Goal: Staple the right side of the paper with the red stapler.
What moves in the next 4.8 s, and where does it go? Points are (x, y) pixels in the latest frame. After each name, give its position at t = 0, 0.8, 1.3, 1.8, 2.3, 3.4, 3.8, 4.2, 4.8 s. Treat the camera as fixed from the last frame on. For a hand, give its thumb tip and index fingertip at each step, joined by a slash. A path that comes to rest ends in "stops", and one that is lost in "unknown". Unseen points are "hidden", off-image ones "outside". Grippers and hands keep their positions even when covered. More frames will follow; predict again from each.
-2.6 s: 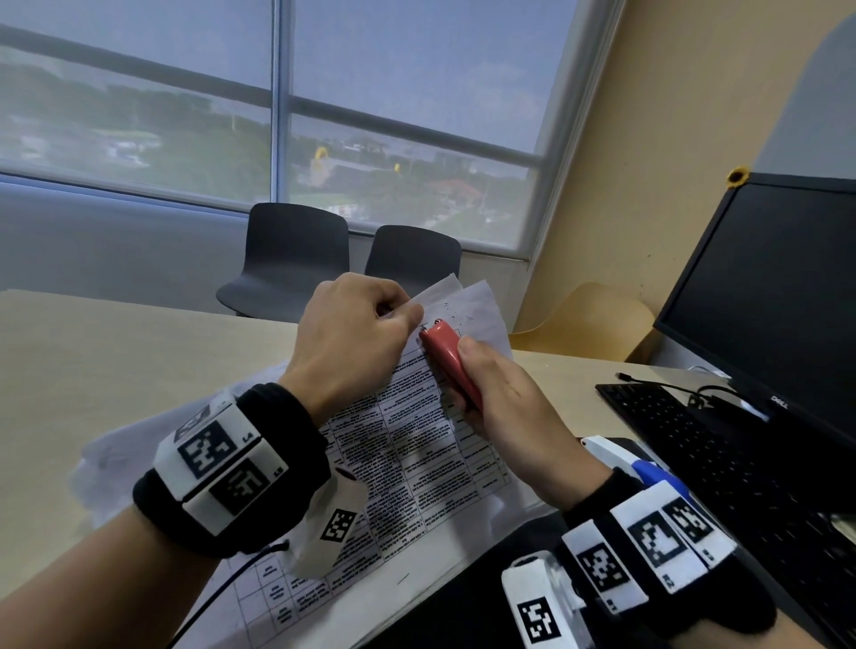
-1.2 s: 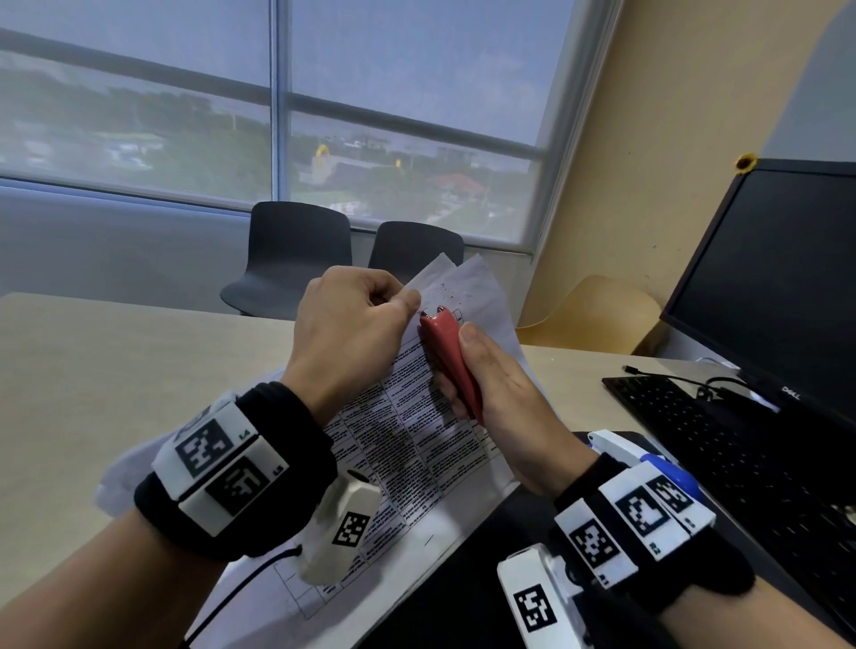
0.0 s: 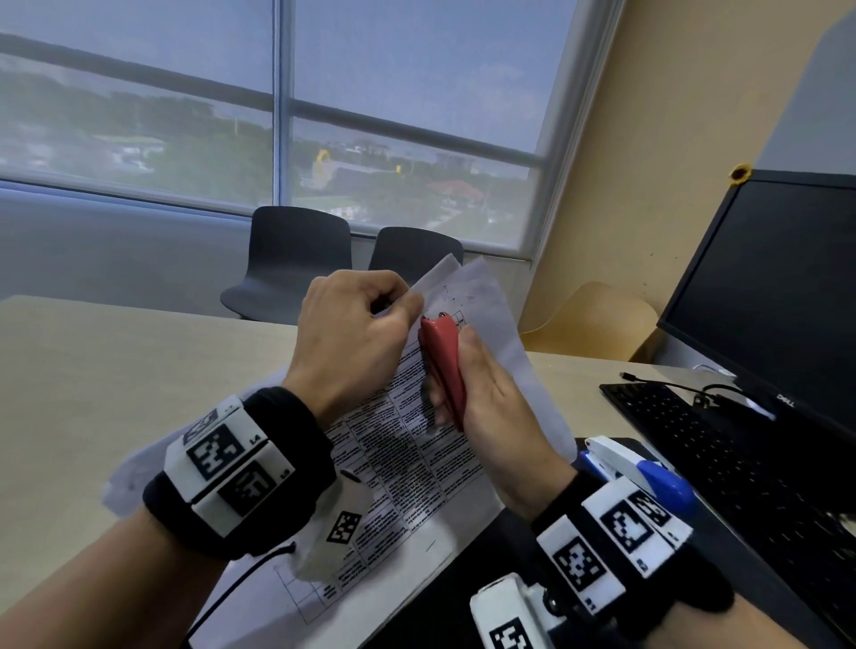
red stapler: (444, 365) (449, 361) (446, 360) (453, 351) (451, 355) (445, 350) (435, 355) (436, 354) (465, 382)
left hand: (419, 287)/(418, 322) (416, 286)/(422, 316) (419, 282)/(418, 317) (434, 299)/(428, 326) (434, 295)/(422, 332) (431, 295)/(424, 330) (420, 278)/(410, 317) (423, 277)/(415, 317) (429, 311)/(420, 335)
right hand: (460, 330)/(421, 353) (462, 329)/(431, 349) (457, 326)/(426, 349) (469, 315)/(445, 350) (463, 322)/(429, 346) (466, 308)/(451, 370) (457, 329)/(415, 343) (458, 328)/(412, 344) (472, 348)/(446, 364)

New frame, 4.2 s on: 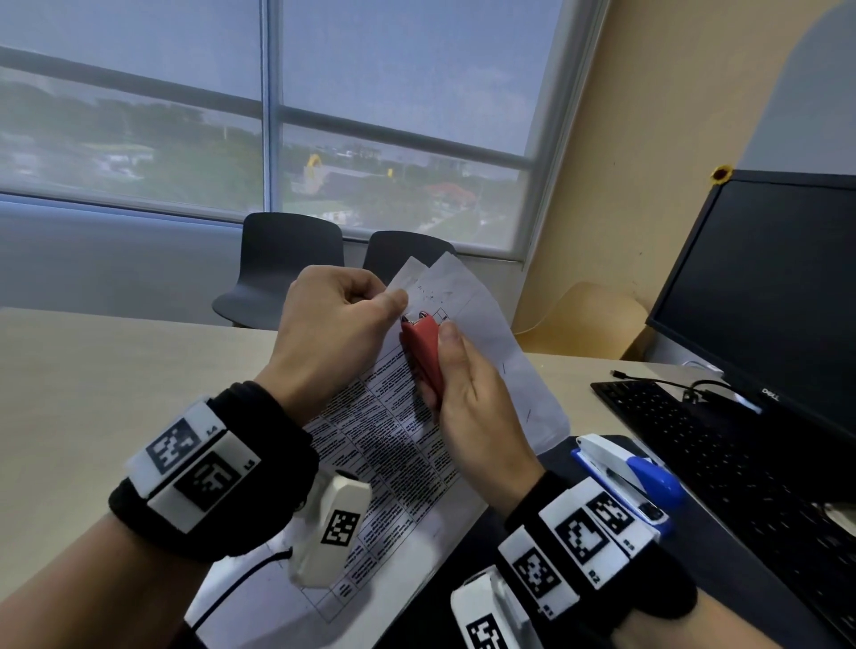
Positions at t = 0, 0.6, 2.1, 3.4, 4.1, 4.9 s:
stack of printed papers: (388, 452) (377, 460) (366, 453) (377, 458) (381, 455) (376, 461)
red stapler: (425, 357) (454, 384) (424, 369) (442, 369) (440, 377) (425, 372)
left hand: (410, 282)/(404, 320) (417, 315)/(409, 338) (388, 332)/(391, 346) (425, 316)/(419, 339) (413, 307)/(413, 337) (404, 299)/(397, 328)
right hand: (446, 331)/(402, 348) (461, 350)/(436, 367) (428, 354)/(433, 407) (458, 343)/(440, 399) (453, 352)/(423, 382) (440, 343)/(401, 375)

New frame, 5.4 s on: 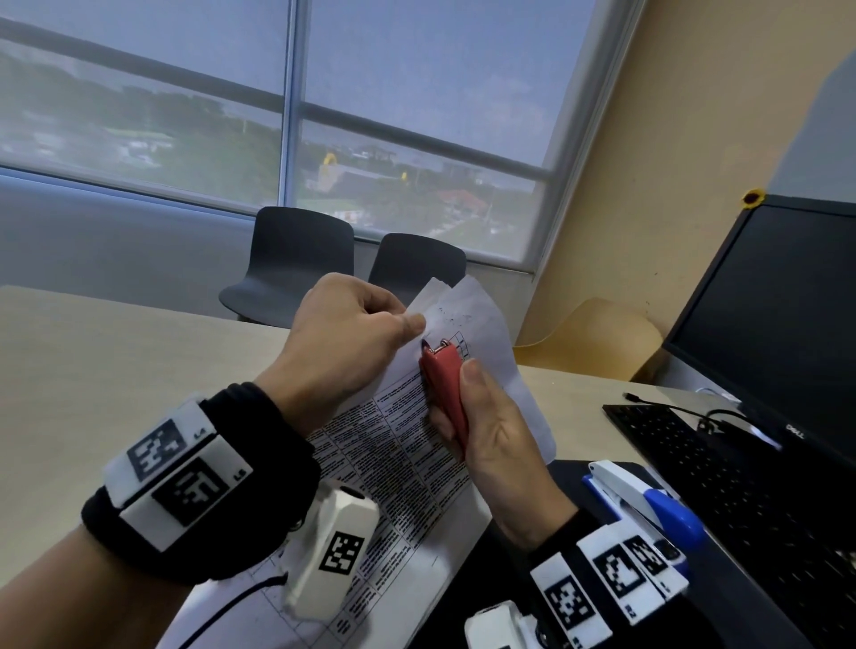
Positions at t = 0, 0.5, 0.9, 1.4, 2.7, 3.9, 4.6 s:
stack of printed papers: (381, 475) (379, 475) (377, 478) (377, 480) (382, 475) (407, 472) (374, 463)
red stapler: (447, 389) (459, 386) (468, 349) (457, 378) (449, 379) (476, 365) (511, 445)
left hand: (428, 312)/(421, 343) (436, 316)/(419, 349) (430, 325)/(431, 347) (430, 321)/(427, 344) (426, 320)/(434, 347) (434, 354)/(437, 376) (398, 325)/(410, 330)
right hand: (463, 370)/(420, 382) (484, 345)/(432, 394) (487, 320)/(448, 356) (475, 349)/(447, 399) (464, 362)/(434, 394) (459, 327)/(440, 368) (469, 436)/(512, 469)

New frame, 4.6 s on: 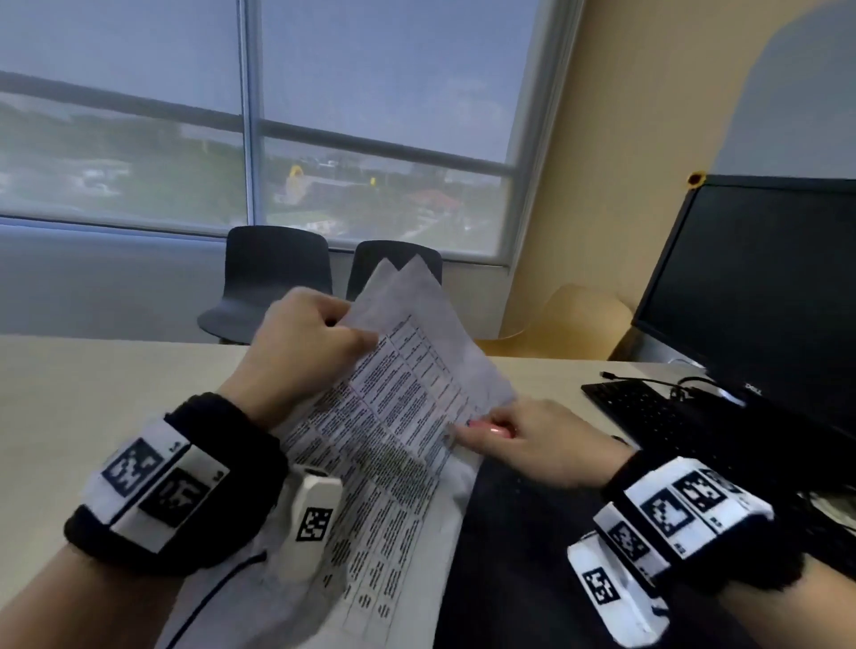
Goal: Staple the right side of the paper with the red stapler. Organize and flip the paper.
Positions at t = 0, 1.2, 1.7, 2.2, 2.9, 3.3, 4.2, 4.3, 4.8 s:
stack of printed papers: (368, 462) (355, 445) (364, 459) (360, 470) (354, 455) (359, 457) (312, 416) (293, 378) (317, 352)
red stapler: (491, 430) (527, 551) stops
left hand: (377, 332)/(388, 335) (390, 321)/(409, 305) (378, 341)/(377, 356) (388, 352)/(405, 352) (398, 333)/(423, 325) (408, 336)/(440, 325) (306, 268)/(327, 235) (279, 239)/(294, 203) (261, 226)/(269, 192)
right hand: (454, 427)/(497, 452) (393, 309)/(416, 329) (399, 293)/(402, 299) (427, 334)/(430, 340) (421, 323)/(415, 348) (419, 309)/(432, 337) (459, 481)/(453, 487) (450, 484)/(440, 488) (423, 325)/(403, 326)

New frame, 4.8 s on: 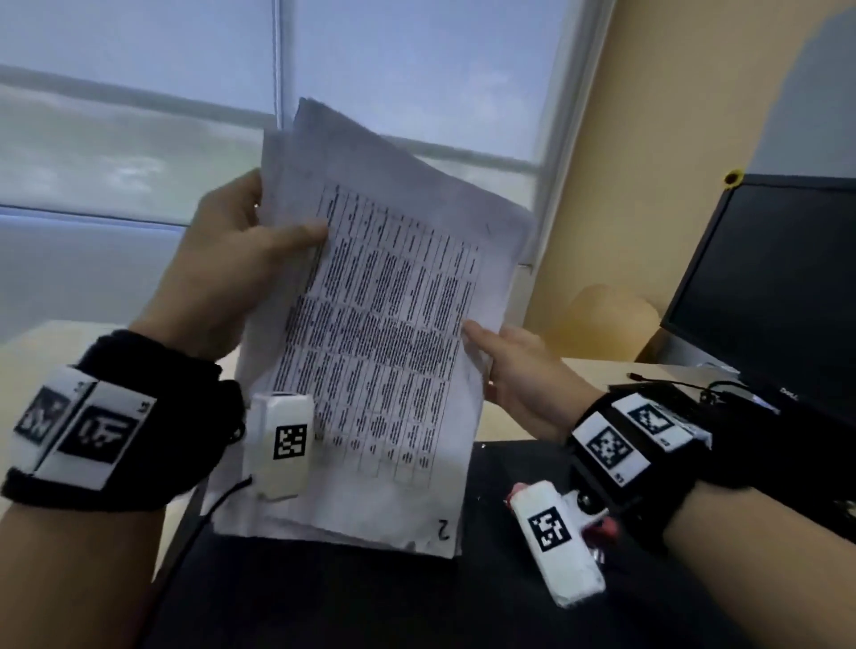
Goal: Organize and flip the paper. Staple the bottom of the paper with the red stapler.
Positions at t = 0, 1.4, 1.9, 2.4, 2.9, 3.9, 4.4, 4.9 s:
stack of printed papers: (368, 341) (366, 329) (391, 382) (484, 584) (465, 559) (462, 558) (454, 562) (454, 565)
red stapler: (568, 515) (658, 377) (688, 389) (670, 564) (610, 424) (481, 375) (470, 377) (466, 381)
left hand: (324, 224)/(334, 192) (290, 154)/(301, 156) (267, 187)/(285, 197) (414, 423)/(373, 429) (448, 415)/(442, 430) (436, 395)/(441, 404) stops
right hand: (464, 319)/(445, 320) (577, 348)/(559, 338) (524, 334)/(521, 327) (580, 550)/(564, 503) (562, 427)/(573, 408) (487, 327)/(480, 333) (491, 305)/(474, 331) (479, 311)/(468, 336)

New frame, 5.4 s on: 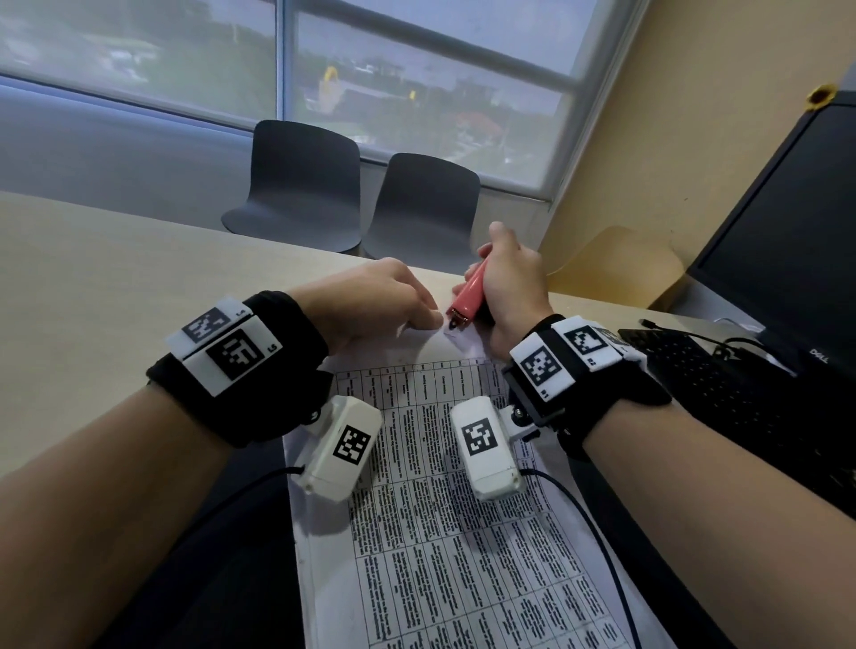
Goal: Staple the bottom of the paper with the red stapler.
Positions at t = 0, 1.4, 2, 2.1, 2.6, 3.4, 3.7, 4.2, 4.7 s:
stack of printed papers: (435, 492) (435, 458) (441, 456) (443, 457) (453, 458) (464, 457) (470, 459) (468, 464) (479, 450)
red stapler: (473, 292) (476, 345) (480, 350) (481, 346) (467, 351) (489, 343) (493, 330) (470, 342) (464, 326)
left hand: (437, 321)/(441, 336) (440, 287)/(428, 301) (439, 285)/(435, 307) (444, 283)/(437, 308) (437, 284)/(420, 309) (448, 266)/(444, 290) (451, 267)/(447, 295) (453, 277)/(441, 312) (455, 264)/(453, 291)
right hand: (490, 228)/(473, 253) (486, 302)/(449, 353) (488, 305)/(452, 357) (490, 304)/(454, 356) (493, 303)/(445, 350) (498, 291)/(456, 342) (502, 280)/(467, 340) (499, 306)/(445, 354) (496, 291)/(439, 333)

